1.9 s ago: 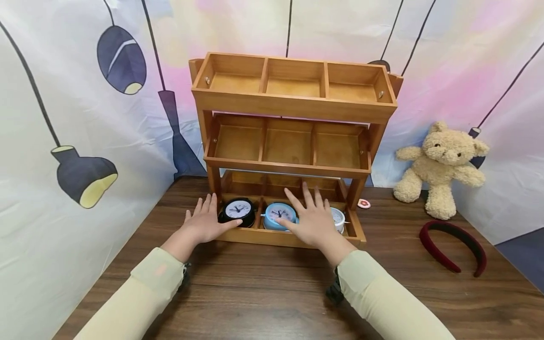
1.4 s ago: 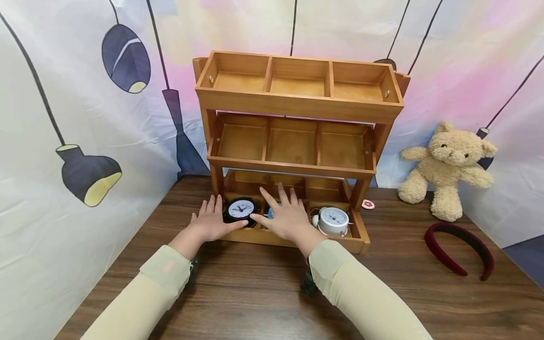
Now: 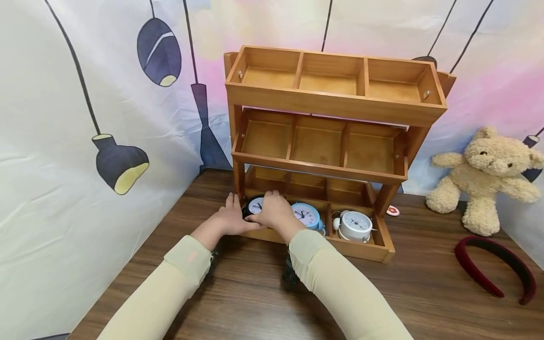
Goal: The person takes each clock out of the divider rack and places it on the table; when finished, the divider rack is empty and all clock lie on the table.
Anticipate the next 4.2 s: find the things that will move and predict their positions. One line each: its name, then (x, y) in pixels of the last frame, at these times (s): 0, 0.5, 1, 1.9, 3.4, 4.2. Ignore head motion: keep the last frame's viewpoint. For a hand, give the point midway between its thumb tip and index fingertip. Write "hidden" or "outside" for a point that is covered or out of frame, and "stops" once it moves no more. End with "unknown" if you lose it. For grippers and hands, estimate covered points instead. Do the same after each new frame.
black alarm clock: (259, 208) (259, 208) (259, 203) (268, 203) (252, 266) (253, 266)
right hand: (250, 206) (251, 208) (251, 203) (261, 202) (243, 265) (242, 259)

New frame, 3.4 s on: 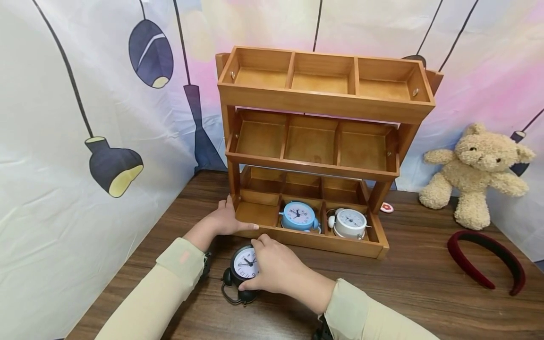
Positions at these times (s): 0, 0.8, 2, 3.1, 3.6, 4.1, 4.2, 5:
light blue alarm clock: (298, 216) (298, 216) (296, 214) (296, 212) (297, 203) (298, 206) (297, 210) (305, 253)
right hand: (239, 265) (238, 259) (289, 212) (289, 214) (291, 203) (291, 205) (290, 209) (296, 251)

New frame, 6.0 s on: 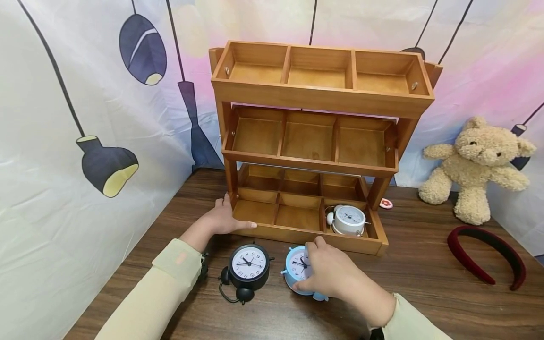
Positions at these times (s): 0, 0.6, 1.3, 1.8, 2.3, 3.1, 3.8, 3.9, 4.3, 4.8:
white alarm clock: (348, 220) (348, 220) (348, 220) (349, 217) (348, 217) (348, 215) (353, 208) (353, 207) (357, 214) (366, 233)
right hand: (294, 271) (293, 268) (326, 202) (339, 214) (340, 216) (340, 216) (344, 208) (344, 207) (346, 212) (351, 230)

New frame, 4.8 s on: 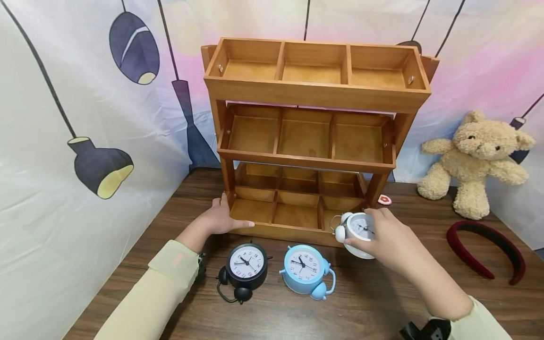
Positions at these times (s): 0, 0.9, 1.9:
white alarm clock: (362, 231) (373, 268) (374, 276)
right hand: (349, 227) (358, 263) (359, 272)

